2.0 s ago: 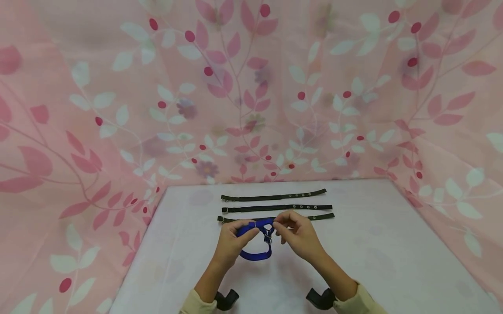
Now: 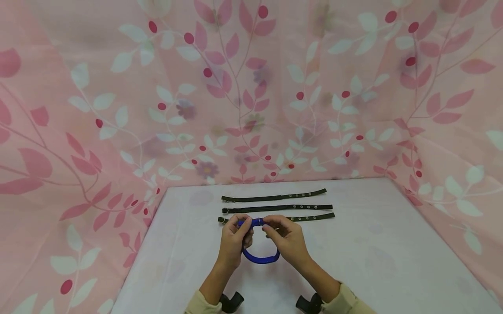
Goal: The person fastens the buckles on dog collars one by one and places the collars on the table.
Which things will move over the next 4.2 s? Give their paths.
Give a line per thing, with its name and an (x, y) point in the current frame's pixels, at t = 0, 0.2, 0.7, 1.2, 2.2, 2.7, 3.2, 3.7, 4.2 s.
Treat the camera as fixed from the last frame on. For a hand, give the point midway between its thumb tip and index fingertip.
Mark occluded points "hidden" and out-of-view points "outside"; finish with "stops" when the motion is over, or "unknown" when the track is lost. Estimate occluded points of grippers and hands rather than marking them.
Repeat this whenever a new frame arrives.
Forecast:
blue dog collar: (260, 242) (264, 244) (266, 238) (265, 234) (262, 240) (249, 237) (232, 239) (225, 249) (225, 249)
left hand: (250, 222) (254, 224) (251, 223) (241, 219) (253, 228) (239, 230) (223, 241) (214, 251) (215, 252)
right hand: (262, 225) (259, 224) (262, 227) (267, 224) (264, 228) (255, 238) (238, 243) (231, 252) (231, 252)

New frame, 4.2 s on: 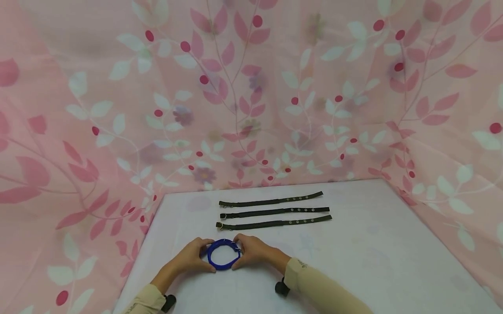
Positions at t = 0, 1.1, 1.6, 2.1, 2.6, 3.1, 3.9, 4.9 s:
left hand: (213, 257) (202, 238) (200, 232) (214, 228) (219, 224) (220, 227) (219, 233) (210, 220)
right hand: (230, 256) (266, 244) (294, 235) (310, 230) (320, 223) (317, 224) (319, 232) (316, 220)

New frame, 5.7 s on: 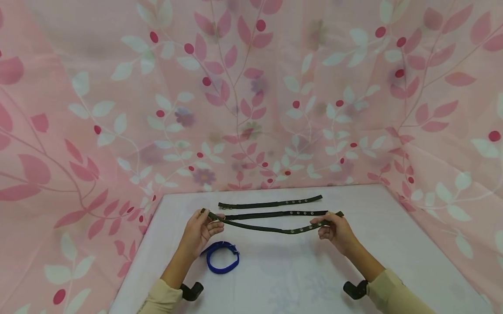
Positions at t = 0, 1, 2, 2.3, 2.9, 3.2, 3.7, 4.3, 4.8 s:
dark green dog collar: (268, 229) (269, 253) (274, 269) (276, 266) (275, 254) (272, 259) (271, 262) stops
left hand: (207, 214) (215, 219) (230, 226) (231, 223) (224, 219) (224, 221) (221, 225) (226, 223) (233, 224)
right hand: (319, 219) (313, 227) (300, 231) (301, 231) (298, 221) (292, 225) (291, 229) stops

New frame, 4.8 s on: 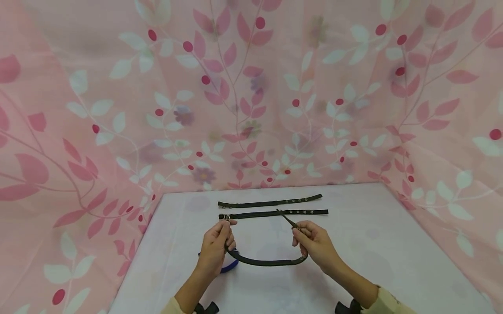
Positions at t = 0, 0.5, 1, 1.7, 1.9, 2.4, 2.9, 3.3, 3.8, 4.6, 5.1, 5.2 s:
dark green dog collar: (270, 263) (269, 262) (269, 260) (270, 259) (271, 259) (270, 250) (269, 249) (266, 251) stops
left hand: (232, 223) (248, 228) (256, 234) (265, 231) (264, 229) (258, 223) (264, 226) (258, 226) (259, 226) (264, 232) (266, 236) (267, 239)
right hand: (290, 232) (279, 235) (272, 236) (268, 237) (267, 236) (273, 232) (268, 235) (270, 237) (272, 237) (271, 236) stops

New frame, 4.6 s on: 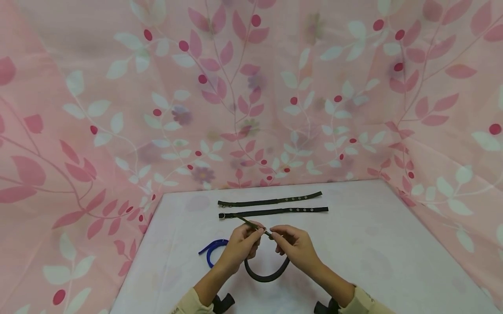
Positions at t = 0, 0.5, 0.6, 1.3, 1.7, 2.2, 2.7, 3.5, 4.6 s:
left hand: (263, 231) (265, 235) (266, 237) (268, 240) stops
right hand: (270, 235) (269, 235) (268, 238) (267, 241) (275, 235) (271, 239) (273, 233) (278, 225) (273, 225)

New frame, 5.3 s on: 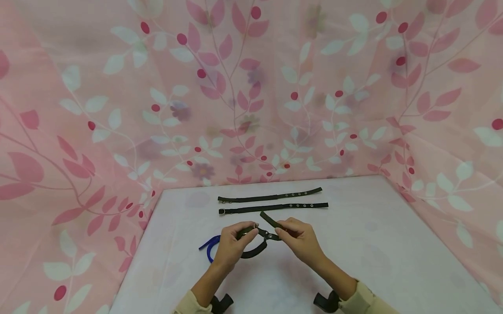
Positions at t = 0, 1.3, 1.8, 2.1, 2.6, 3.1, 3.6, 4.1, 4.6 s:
left hand: (257, 230) (260, 237) (260, 238) stops
right hand: (273, 230) (267, 240) (268, 238) (270, 237) (274, 236) (271, 239) (268, 239) (266, 240) (265, 243)

